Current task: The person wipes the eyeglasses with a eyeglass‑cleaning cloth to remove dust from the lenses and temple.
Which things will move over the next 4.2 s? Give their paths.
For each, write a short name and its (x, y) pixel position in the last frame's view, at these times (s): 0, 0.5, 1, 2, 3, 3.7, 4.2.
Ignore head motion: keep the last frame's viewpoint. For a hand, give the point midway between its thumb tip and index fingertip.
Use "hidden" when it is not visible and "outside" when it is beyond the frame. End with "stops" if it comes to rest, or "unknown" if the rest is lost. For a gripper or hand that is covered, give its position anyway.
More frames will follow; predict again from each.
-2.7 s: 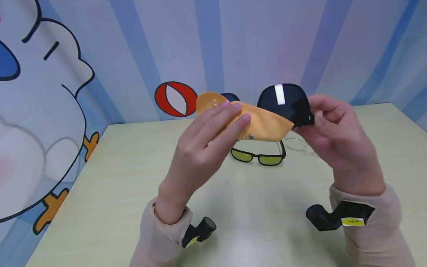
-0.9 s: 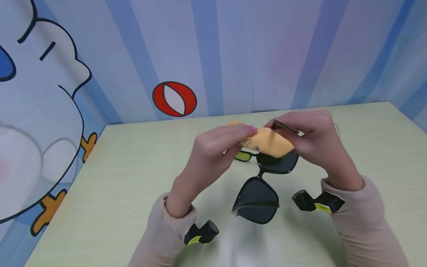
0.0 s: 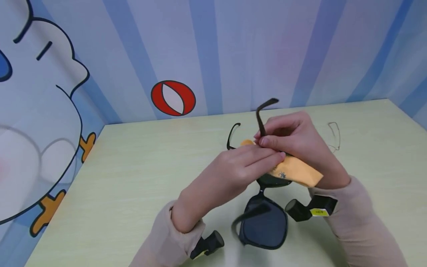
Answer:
orange cleaning cloth: (288, 168) (285, 170) (281, 161) (281, 183) (284, 187) (283, 192) (277, 178)
black sunglasses with dark lenses: (264, 193) (268, 185) (261, 181) (258, 181) (261, 184) (263, 186) (266, 183)
left hand: (269, 160) (266, 168) (265, 161) (267, 174) (270, 172) (268, 177) (263, 169)
right hand: (255, 139) (260, 128) (257, 131) (261, 129) (255, 132) (257, 131) (261, 128)

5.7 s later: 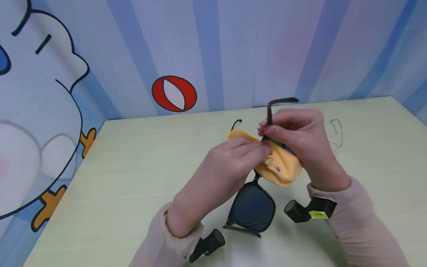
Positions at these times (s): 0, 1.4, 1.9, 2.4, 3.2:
orange cleaning cloth: (274, 161) (271, 166) (282, 178) (283, 171) hidden
left hand: (260, 153) (257, 162) (265, 171) (274, 162) unknown

